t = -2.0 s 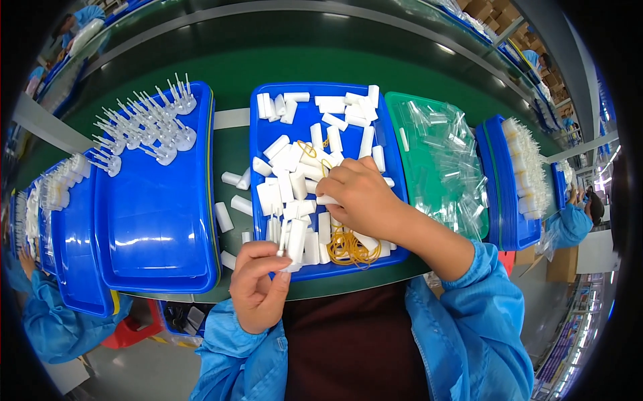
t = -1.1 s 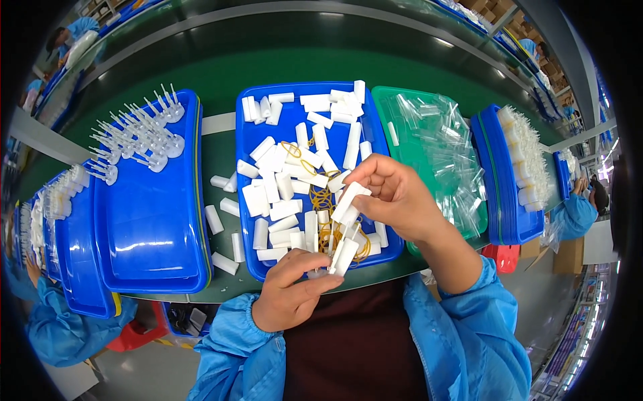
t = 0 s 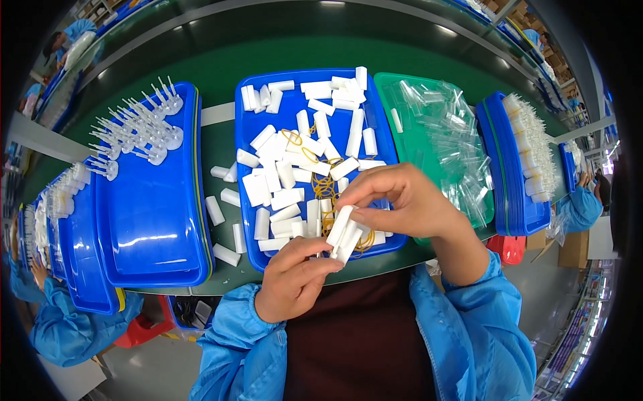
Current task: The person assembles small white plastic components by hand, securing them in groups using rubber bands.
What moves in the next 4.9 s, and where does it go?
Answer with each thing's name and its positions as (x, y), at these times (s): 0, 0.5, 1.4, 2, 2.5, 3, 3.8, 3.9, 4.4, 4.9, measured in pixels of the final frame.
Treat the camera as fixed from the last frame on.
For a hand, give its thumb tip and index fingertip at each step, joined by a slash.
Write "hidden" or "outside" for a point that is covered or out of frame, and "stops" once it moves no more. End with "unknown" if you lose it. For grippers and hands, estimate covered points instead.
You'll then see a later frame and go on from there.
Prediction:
white pronged plastic holder: (341, 246) (333, 252) (324, 240) (336, 231) (327, 227) (348, 243) (348, 243) (349, 243) (345, 250) (314, 245)
white plastic tube piece: (342, 226) (339, 250) hidden hidden hidden hidden hidden hidden hidden hidden
white plastic tube piece: hidden hidden hidden (386, 185) (391, 197) (375, 192) (358, 208) (352, 219) (355, 240) hidden
left hand: (322, 268)/(339, 264) (319, 271)/(321, 258) (320, 266)/(318, 255) (335, 259)/(334, 249) (324, 261)/(331, 247) (331, 275)/(351, 267) (328, 271)/(348, 264) (328, 270)/(347, 263) (330, 268)/(341, 258) (309, 270)/(305, 261)
right hand: (356, 218)/(342, 207) (344, 235)/(334, 229) (315, 176)/(297, 173) (395, 192)/(389, 191) (395, 197)/(378, 182) (386, 191)/(373, 162) (372, 199)/(365, 188) (369, 205)/(359, 196) (370, 228)/(361, 219) (328, 190)/(323, 180)

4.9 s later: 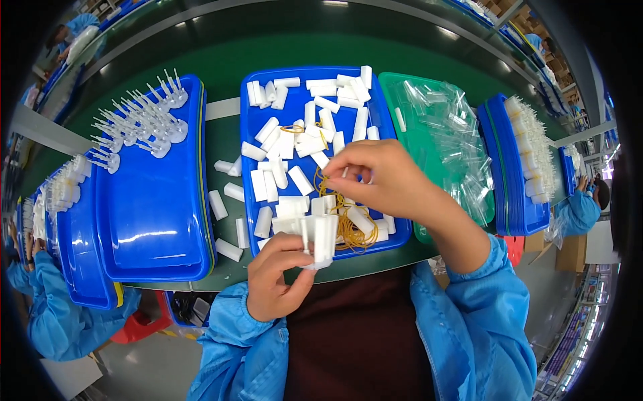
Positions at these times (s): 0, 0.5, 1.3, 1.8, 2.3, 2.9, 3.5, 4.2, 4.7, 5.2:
white pronged plastic holder: (320, 242) (293, 236) (337, 236) (340, 236) (338, 237) (335, 238) (332, 246) (290, 240) (296, 237) (317, 233)
white plastic tube piece: hidden hidden (353, 195) (347, 198) (347, 199) (343, 217) (335, 242) hidden hidden hidden
white plastic tube piece: hidden hidden hidden hidden hidden hidden hidden (278, 171) (288, 174) (312, 176)
left hand: (313, 267)/(310, 257) (296, 261)/(288, 253) (328, 267)/(344, 261) (334, 265)/(343, 259) (332, 263)/(338, 256) (330, 262)/(337, 257) (321, 261)/(314, 245) (295, 264)/(284, 259) (298, 264)/(294, 257) (315, 265)/(324, 258)
right hand: (335, 186)/(330, 176) (306, 186)/(297, 164) (352, 178)/(333, 177) (353, 183)/(336, 182) (358, 178)/(342, 181) (355, 200)/(340, 200) (343, 228)/(335, 223) (286, 180)/(276, 160) (298, 181)/(283, 166) (315, 174)/(311, 162)

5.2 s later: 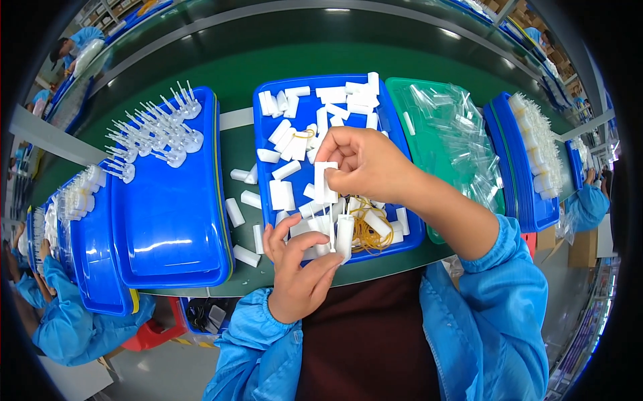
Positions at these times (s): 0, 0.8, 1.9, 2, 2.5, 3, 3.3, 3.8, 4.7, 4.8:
white pronged plastic holder: (333, 237) (341, 240) (380, 237) (378, 240) (369, 237) (362, 227) stops
white plastic tube piece: (325, 181) (347, 230) (382, 248) hidden hidden hidden hidden hidden hidden hidden
clear plastic sleeve: hidden hidden hidden hidden hidden (446, 186) (410, 202) (398, 210) stops
left hand: (331, 267)/(340, 260) (333, 265)/(345, 259) (379, 259)/(385, 234) (380, 259)/(385, 237) (370, 254)/(374, 234) (370, 240)/(371, 219) (372, 239)/(371, 217) (375, 237)/(372, 216) stops
right hand: (328, 179)/(325, 168) (354, 218)/(349, 212) (395, 234)/(398, 235) (391, 243)/(394, 240) (439, 199)/(445, 176) (441, 192)/(442, 173) (416, 206)/(414, 171) (404, 212)/(400, 184) (405, 212)/(404, 191) (405, 213)/(403, 192)

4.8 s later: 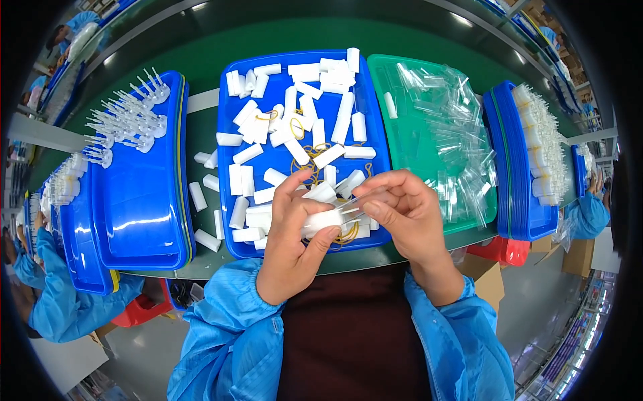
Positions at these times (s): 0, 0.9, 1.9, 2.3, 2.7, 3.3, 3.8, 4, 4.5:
white pronged plastic holder: (321, 216) (325, 216) (320, 217) (324, 229) (328, 238) (326, 236) (324, 230) (324, 222) (324, 222)
clear plastic sleeve: (359, 207) (362, 211) (351, 218) (335, 240) hidden hidden hidden hidden hidden
clear plastic sleeve: hidden hidden hidden hidden hidden hidden hidden (423, 180) (378, 197)
left hand: (335, 229)/(329, 211) (336, 231)/(331, 214) (332, 232)/(326, 214) (359, 265)/(320, 202) (332, 262)/(332, 217) (329, 251)/(328, 233) (330, 243)/(331, 223) (331, 237)/(332, 216) (334, 236)/(333, 215)
right hand: (367, 208)/(368, 184) (371, 211)/(369, 193) (365, 218)/(364, 199) (339, 244)/(339, 227) (346, 270)/(349, 260) (450, 182)/(457, 175) (436, 169)/(434, 143) (416, 185)/(426, 143) (384, 201)/(383, 167)

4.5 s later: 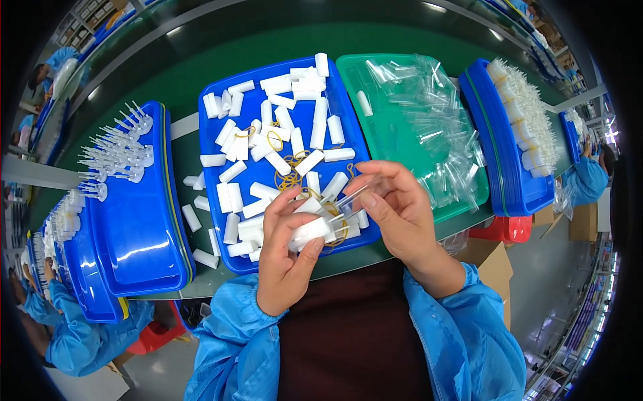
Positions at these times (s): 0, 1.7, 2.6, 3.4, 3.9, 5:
white pronged plastic holder: (311, 228) (305, 225) (304, 220) (304, 226) (308, 225) (319, 242)
clear plastic sleeve: (358, 196) (339, 215) (337, 216) (336, 221) (339, 221) hidden
left hand: (322, 240)/(319, 219) (320, 233)/(312, 219) (319, 228)/(310, 215) (316, 230)/(313, 219) (319, 235)/(312, 220) (328, 261)/(319, 230)
right hand: (364, 200)/(358, 166) (348, 218)/(342, 193) (345, 220)/(345, 201) (347, 225)/(349, 202) (349, 223)/(347, 203) (338, 269)/(334, 255)

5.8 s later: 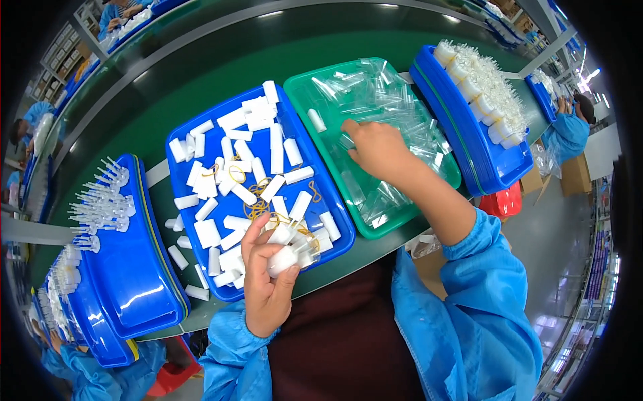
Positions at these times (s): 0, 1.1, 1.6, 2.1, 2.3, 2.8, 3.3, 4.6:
clear plastic sleeve: hidden (305, 230) (308, 234) (308, 235) (307, 228) (307, 238) (297, 267) hidden
left hand: (297, 263)/(287, 249) (295, 254)/(283, 238) (287, 250)/(286, 241) (294, 251)/(284, 239) (292, 250)/(284, 238) (296, 255)/(286, 240) (304, 317)/(241, 243) (294, 264)/(281, 247)
right hand: (354, 151)/(352, 131) (316, 232)/(304, 208) (317, 239)/(308, 217) (314, 237)/(304, 216) (313, 231)/(302, 214) (317, 235)/(309, 220) (303, 273)/(297, 259) (373, 181)/(366, 171)

